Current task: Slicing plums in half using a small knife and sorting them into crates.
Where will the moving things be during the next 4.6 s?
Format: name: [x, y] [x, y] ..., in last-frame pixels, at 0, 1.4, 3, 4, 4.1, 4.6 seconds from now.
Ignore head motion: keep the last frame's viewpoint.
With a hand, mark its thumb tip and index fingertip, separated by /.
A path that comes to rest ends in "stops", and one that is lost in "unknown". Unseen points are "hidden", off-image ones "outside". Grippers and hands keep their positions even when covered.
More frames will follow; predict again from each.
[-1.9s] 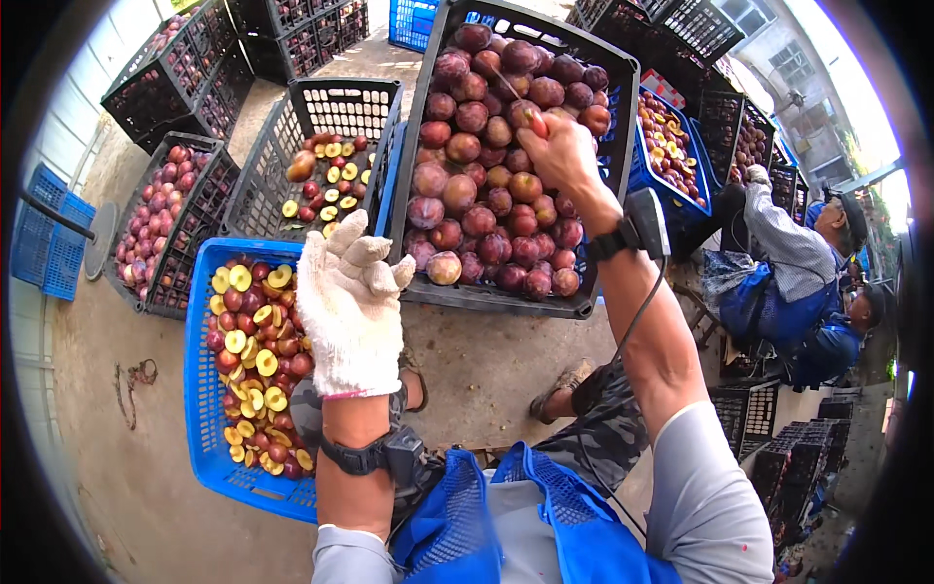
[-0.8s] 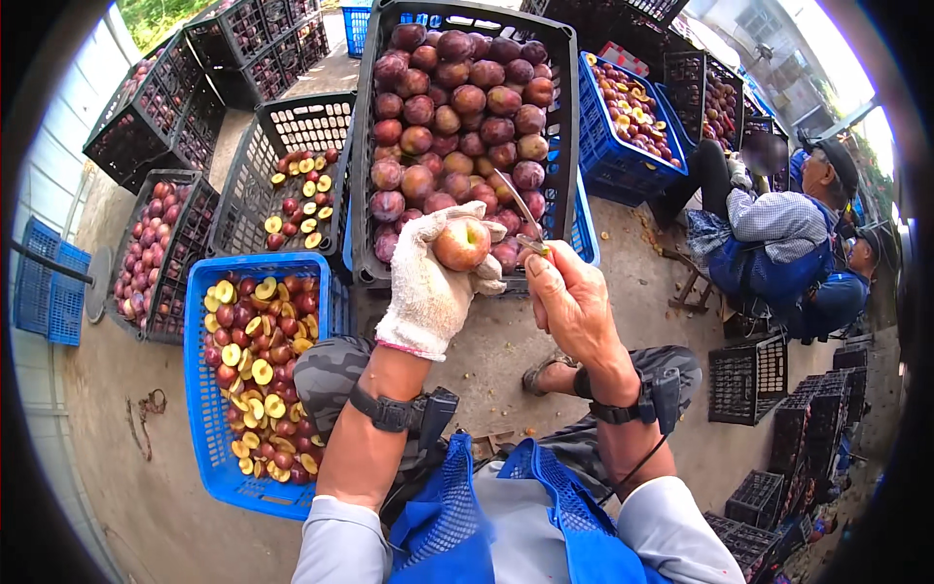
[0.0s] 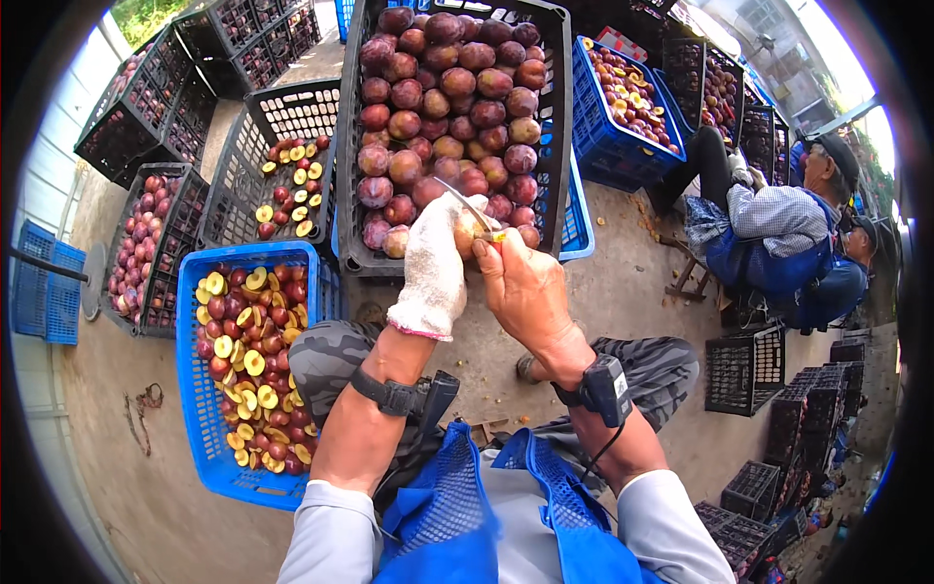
small curved knife with red handle: [492, 231] [476, 240] [510, 354] [511, 242] [507, 241] [506, 224]
orange-red plum: [470, 232] [457, 232] [488, 360] [489, 281] [486, 277] [480, 251]
left hand: [444, 199]/[477, 202] [427, 183]/[458, 191] [499, 380]/[507, 342] [473, 246]/[481, 231] [470, 246]/[477, 232] [454, 227]/[477, 233]
right hand: [480, 252]/[486, 242] [473, 263]/[466, 270] [512, 367]/[528, 361] [485, 266]/[477, 255] [484, 262]/[474, 252] [464, 240]/[490, 244]

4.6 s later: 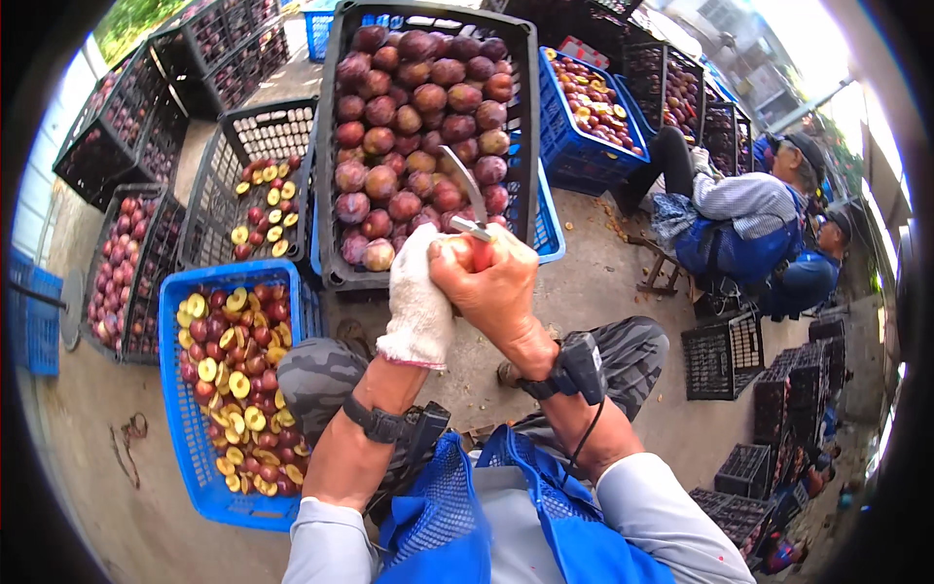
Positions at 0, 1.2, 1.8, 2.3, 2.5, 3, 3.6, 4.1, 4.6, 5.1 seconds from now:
small curved knife with red handle: [477, 229] [398, 154] [426, 228] [458, 244] [437, 247] [433, 247] [434, 256] [467, 265] [457, 268] [450, 272]
red plum: hidden hidden [398, 248] [418, 248] [415, 251] [425, 246] [409, 260] [416, 238] stops
left hand: [427, 236]/[449, 241] [347, 185]/[378, 186] [365, 220]/[409, 221] [395, 218]/[419, 216] [389, 216]/[413, 216] [397, 225]/[419, 211] [388, 220]/[422, 225] [384, 205]/[427, 196] [396, 212]/[434, 203] [391, 216]/[425, 209]
right hand: [439, 246]/[463, 249] [394, 158]/[393, 170] [406, 269]/[419, 225] [456, 266]/[460, 267] [436, 262]/[438, 261] [431, 260]/[450, 267] [429, 274]/[436, 267] [464, 282]/[466, 296] [452, 283]/[462, 294] [443, 289]/[451, 296]

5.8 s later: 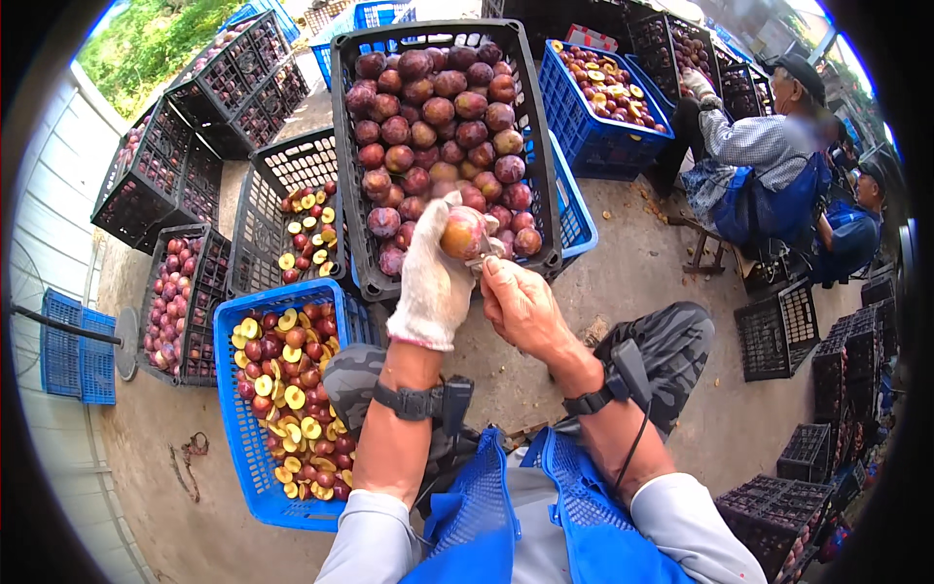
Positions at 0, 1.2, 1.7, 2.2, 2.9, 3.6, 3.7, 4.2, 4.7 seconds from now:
small curved knife with red handle: [486, 257] [502, 274] [506, 249] [510, 222] [479, 221] [491, 184] [428, 176] [416, 227] [460, 234]
red plum: [463, 234] [463, 261] [518, 346] [487, 247] [465, 249] [374, 263] [348, 275] hidden hidden
left hand: [434, 208]/[467, 200] [465, 259]/[469, 230] [528, 374]/[535, 334] [456, 239]/[484, 240] [446, 239]/[462, 243] [336, 242]/[388, 239] [312, 260]/[361, 251] [242, 358]/[245, 337] [397, 255]/[432, 251]
right hand: [491, 259]/[489, 297] [504, 279]/[526, 311] [533, 345]/[563, 326] [481, 253]/[483, 235] [443, 256]/[464, 246] [482, 192]/[465, 229] [417, 186]/[416, 219] [408, 258]/[431, 242] [440, 253]/[440, 264]

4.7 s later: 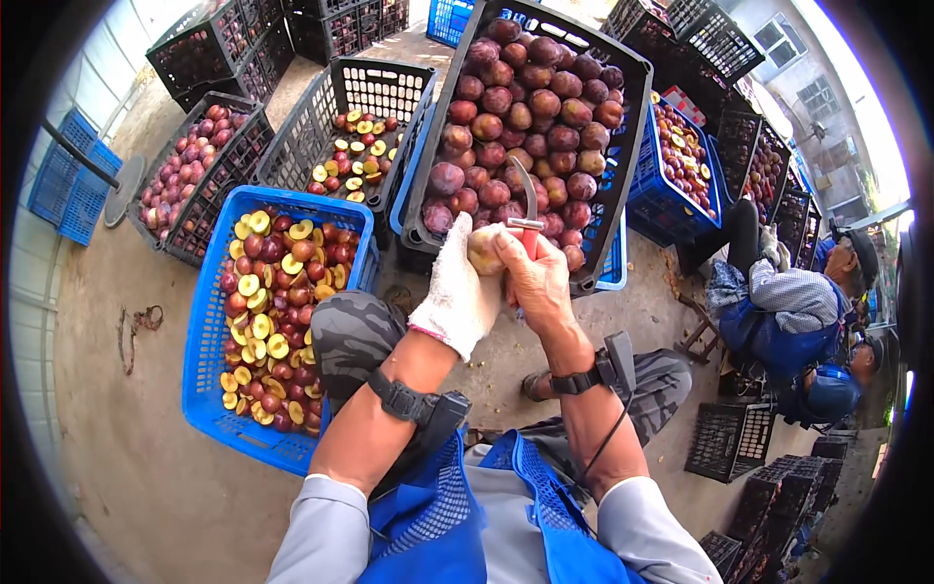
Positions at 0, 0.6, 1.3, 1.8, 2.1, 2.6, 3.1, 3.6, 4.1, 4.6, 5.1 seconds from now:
small curved knife with red handle: [528, 223] [536, 263] [516, 272] [533, 297] [522, 294] [563, 276] [574, 288] [556, 379] [553, 323] [562, 358] [537, 364]
yellowish plum: [487, 248] [518, 263] [510, 283] [507, 269] [518, 266] [554, 255] [554, 272] [536, 372] [566, 304] [556, 349] [550, 354]
left hand: [462, 215]/[498, 227] [500, 233]/[525, 247] [493, 246]/[521, 261] [475, 220]/[521, 245] [484, 215]/[527, 248] [510, 236]/[541, 233] [540, 253]/[556, 235] [536, 390]/[555, 361] [551, 290]/[560, 276] [553, 355]/[557, 319] [534, 358]/[538, 327]
right hand: [504, 232]/[494, 242] [531, 276]/[544, 280] [526, 289]/[540, 289] [527, 311]/[531, 306] [516, 305]/[524, 309] [563, 288]/[555, 300] [582, 295]/[575, 325] [569, 381]/[569, 389] [560, 328]/[543, 352] [570, 361]/[572, 391] [551, 372]/[543, 378]

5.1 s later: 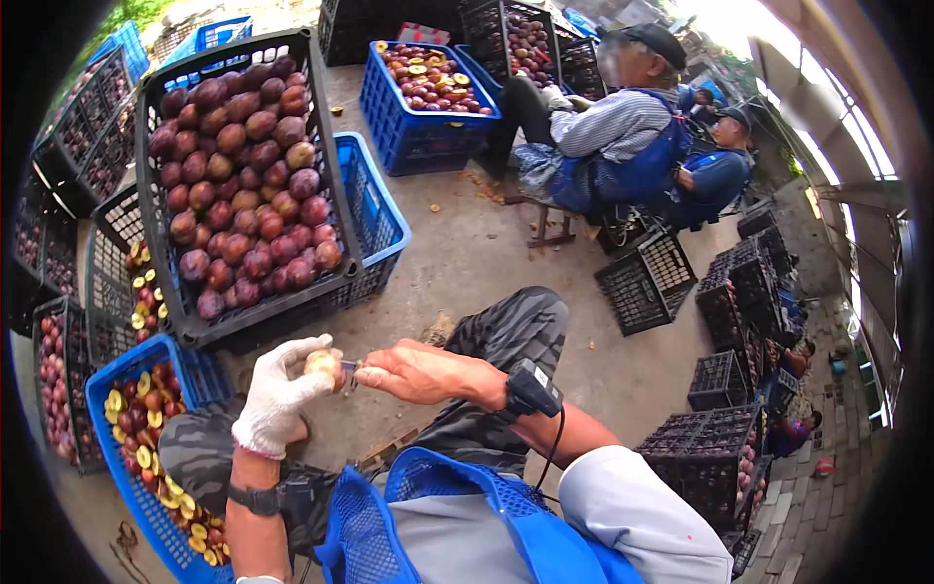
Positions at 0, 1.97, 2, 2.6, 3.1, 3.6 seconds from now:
small curved knife with red handle: [352, 374] [335, 241] [344, 238] [352, 280] [385, 265] [415, 287]
yellowish plum: [325, 369] [323, 287] [329, 284] [349, 301] [373, 295] hidden
left hand: [330, 377]/[328, 342] [301, 268]/[328, 267] [301, 264]/[325, 264] [363, 305]/[362, 286] [370, 280]/[374, 273] [388, 321]/[386, 304]
right hand: [362, 376]/[375, 380] [313, 275]/[327, 280] [318, 265]/[331, 279] [333, 299]/[353, 292] [367, 285]/[379, 282] [395, 298]/[373, 321]

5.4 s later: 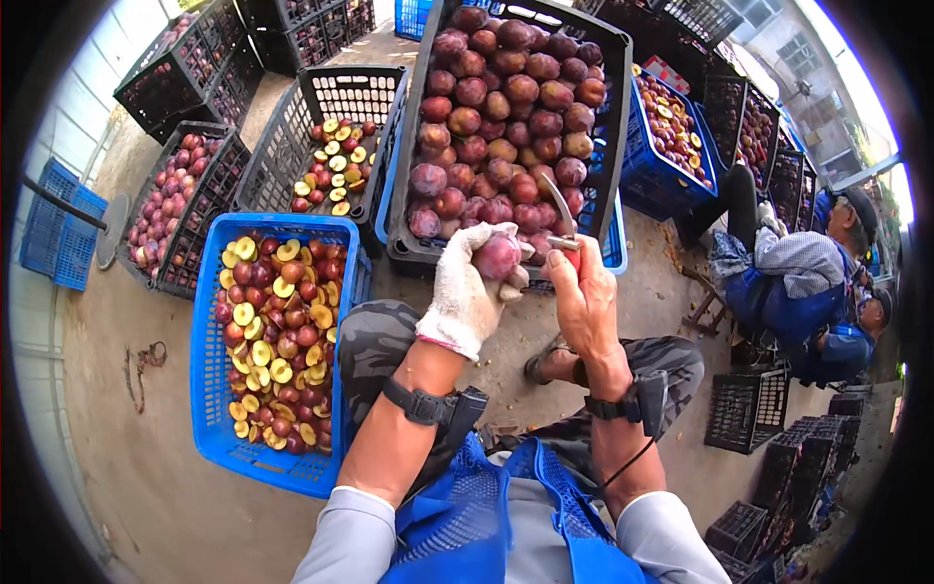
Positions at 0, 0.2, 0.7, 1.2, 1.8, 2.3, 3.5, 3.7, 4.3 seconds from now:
small curved knife with red handle: [568, 239] [577, 256] [547, 273] [531, 276] [566, 274] [613, 253] [531, 288] [562, 290] [566, 316]
dark purple plum: [496, 255] [515, 265] [513, 269] [513, 268] [530, 281] [508, 269] [517, 259] [530, 271] [539, 302]
left hand: [474, 221]/[509, 226] [494, 223]/[536, 235] [496, 231]/[518, 228] [499, 237]/[511, 224] [520, 235]/[551, 239] [479, 215]/[526, 227] [490, 207]/[529, 214] [518, 218]/[546, 219] [548, 305]/[553, 275]
right hand: [547, 255]/[553, 252] [571, 273]/[572, 276] [539, 288]/[540, 290] [528, 289]/[535, 293] [565, 284]/[554, 312] [606, 264]/[596, 283] [529, 298]/[526, 305] [560, 300]/[552, 318] [578, 323]/[590, 348]

